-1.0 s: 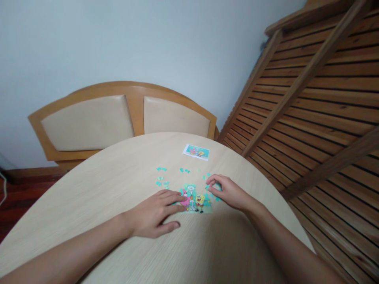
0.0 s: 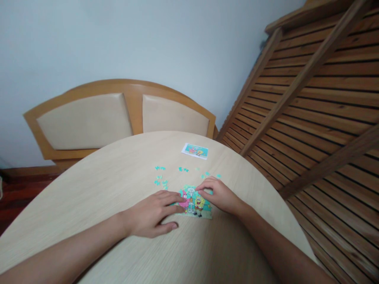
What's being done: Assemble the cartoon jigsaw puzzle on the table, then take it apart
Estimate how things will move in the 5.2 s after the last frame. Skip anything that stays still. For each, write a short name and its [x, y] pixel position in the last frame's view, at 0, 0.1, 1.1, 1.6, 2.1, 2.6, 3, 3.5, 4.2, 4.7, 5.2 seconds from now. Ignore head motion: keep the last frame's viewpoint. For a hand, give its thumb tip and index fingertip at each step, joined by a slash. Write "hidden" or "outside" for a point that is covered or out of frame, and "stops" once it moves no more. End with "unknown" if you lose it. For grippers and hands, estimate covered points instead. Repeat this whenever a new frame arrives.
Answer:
turquoise puzzle piece: [219, 176] [219, 176] hidden hidden [218, 175] [210, 179] [203, 185] stops
right hand: [198, 192]/[195, 192] [198, 192]/[195, 192] [216, 180]/[215, 180] [216, 178]/[211, 173] [219, 177]/[219, 175] [211, 178]/[208, 176] [204, 184]/[201, 183] [209, 183]/[204, 181] [216, 174]/[213, 174] [219, 182]/[219, 181] [217, 183]/[218, 181]

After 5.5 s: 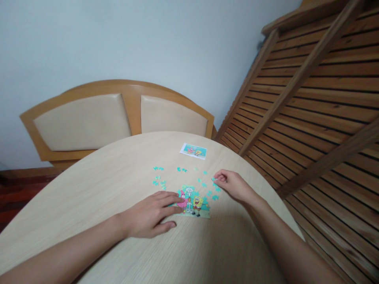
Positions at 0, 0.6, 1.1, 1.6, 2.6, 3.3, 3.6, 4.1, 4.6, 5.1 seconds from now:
partly assembled cartoon jigsaw puzzle: [190, 204] [197, 219] [198, 221] [198, 222] [198, 215] [197, 215] [197, 215] [194, 213] [191, 209] [192, 209]
turquoise puzzle piece: [214, 180] [188, 197] [186, 198] [185, 200] hidden hidden hidden hidden hidden hidden
turquoise puzzle piece: [185, 170] [185, 170] [185, 170] [185, 170] [184, 178] [174, 197] [176, 198] [171, 198] [178, 197] [192, 192]
left hand: [175, 226]/[190, 209] [179, 247]/[191, 227] [179, 250]/[192, 228] [180, 249]/[191, 228] [180, 250]/[195, 228] [174, 200]/[179, 197] [175, 197]/[178, 198] [174, 199]/[174, 199] [179, 203]/[176, 197] [183, 231]/[190, 217]
right hand: [214, 181]/[214, 180] [190, 193]/[186, 192] [187, 197]/[184, 197] [185, 199]/[184, 200] [188, 186]/[182, 183] [189, 206]/[178, 195] [190, 218]/[185, 200] [189, 217]/[182, 200] [182, 204]/[177, 195] [193, 192]/[188, 191]

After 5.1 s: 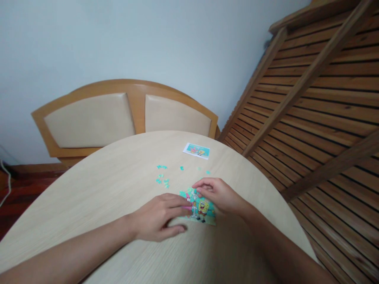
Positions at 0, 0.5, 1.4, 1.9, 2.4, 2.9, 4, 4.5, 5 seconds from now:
partly assembled cartoon jigsaw puzzle: [195, 207] [191, 200] [198, 211] [198, 212] [197, 211] [198, 209] [195, 207] stops
turquoise puzzle piece: [195, 191] [204, 193] [182, 203] [181, 204] [183, 201] hidden hidden hidden hidden
pale green patterned puzzle piece: [202, 179] [202, 179] [202, 179] [202, 179] [202, 179] hidden [204, 181] [202, 187] [201, 190]
left hand: [186, 229]/[193, 215] [183, 221]/[188, 214] [183, 248]/[188, 239] [182, 249]/[185, 241] [182, 245]/[188, 237] [184, 248]/[194, 230] [184, 242]/[191, 227] stops
right hand: [196, 191]/[191, 190] [204, 194]/[202, 191] [186, 205]/[182, 203] [185, 205]/[181, 204] [187, 200]/[184, 198] [202, 182]/[200, 178] [202, 183]/[202, 181] [202, 185]/[200, 184] [202, 188]/[200, 189]

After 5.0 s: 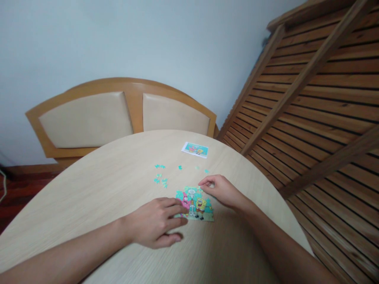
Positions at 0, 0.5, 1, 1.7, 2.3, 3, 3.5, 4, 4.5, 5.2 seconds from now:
partly assembled cartoon jigsaw puzzle: [192, 205] [192, 205] [196, 207] [200, 213] stops
pale green patterned puzzle piece: [200, 189] [200, 189] [194, 187] [186, 191] [187, 192] hidden hidden hidden hidden hidden
pale green patterned puzzle piece: [165, 185] [165, 185] [165, 185] [165, 185] [165, 185] [167, 188] [168, 189] [177, 196] [187, 193] [184, 195]
left hand: [182, 239]/[189, 225] [182, 240]/[189, 226] [182, 244]/[192, 231] [184, 248]/[194, 235] [184, 249]/[194, 236] [167, 189]/[168, 187] [166, 191]/[172, 188] [177, 196]/[176, 189] [180, 216]/[188, 217] [179, 229]/[192, 225]
right hand: [201, 187]/[198, 188] [201, 187]/[199, 187] [196, 185]/[192, 185] [189, 188]/[185, 189] [188, 191]/[186, 192] [192, 201]/[190, 196] [190, 205]/[186, 198] [182, 199]/[177, 189] [189, 190]/[184, 189] [187, 193]/[183, 194]

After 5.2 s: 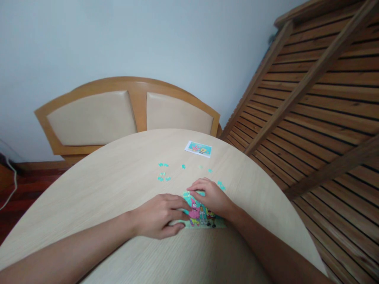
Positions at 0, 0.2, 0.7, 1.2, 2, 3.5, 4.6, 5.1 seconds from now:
turquoise puzzle piece: [168, 179] [168, 179] [169, 180] [170, 182] [172, 187] [173, 190] stops
turquoise puzzle piece: [161, 165] [161, 165] [161, 165] [161, 165] [161, 165] [161, 165] [163, 166] [166, 173]
left hand: [183, 227]/[196, 223] [183, 227]/[195, 224] [177, 196]/[182, 196] [167, 182]/[171, 180] [171, 188]/[175, 187] [164, 181]/[169, 178] [162, 176]/[164, 165] [178, 209]/[192, 198]
right hand: [191, 192]/[186, 192] [191, 193]/[186, 192] [191, 194]/[186, 192] [192, 194]/[187, 192] [192, 195]/[187, 193] [222, 183]/[221, 182] [215, 184]/[213, 182] [216, 185]/[214, 183]

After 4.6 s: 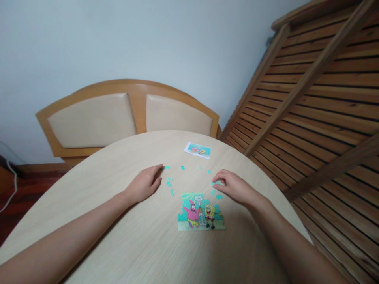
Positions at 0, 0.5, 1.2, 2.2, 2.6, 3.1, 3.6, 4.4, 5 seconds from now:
partly assembled cartoon jigsaw puzzle: [201, 214] [201, 214] [196, 206] [194, 210] [194, 211] [192, 214] [193, 214] [191, 206] [191, 206]
turquoise puzzle piece: [162, 167] [166, 174] stops
turquoise puzzle piece: [170, 179] [170, 179] [170, 179] [170, 179] [170, 179] [170, 179] [169, 178] [193, 186] [195, 188]
left hand: [161, 178]/[164, 166] [177, 210]/[191, 200] [179, 230]/[191, 222] [180, 233]/[189, 225] [179, 240]/[189, 230] [177, 263]/[186, 243] [178, 260]/[185, 242] [177, 244]/[183, 234] [178, 243]/[184, 232]
right hand: [214, 185]/[212, 184] [215, 186]/[213, 184] [215, 188]/[211, 183] [210, 184]/[209, 184] [206, 180]/[204, 182] [172, 179]/[172, 176] [173, 181]/[171, 179] [195, 184]/[192, 185] [196, 186]/[194, 187]

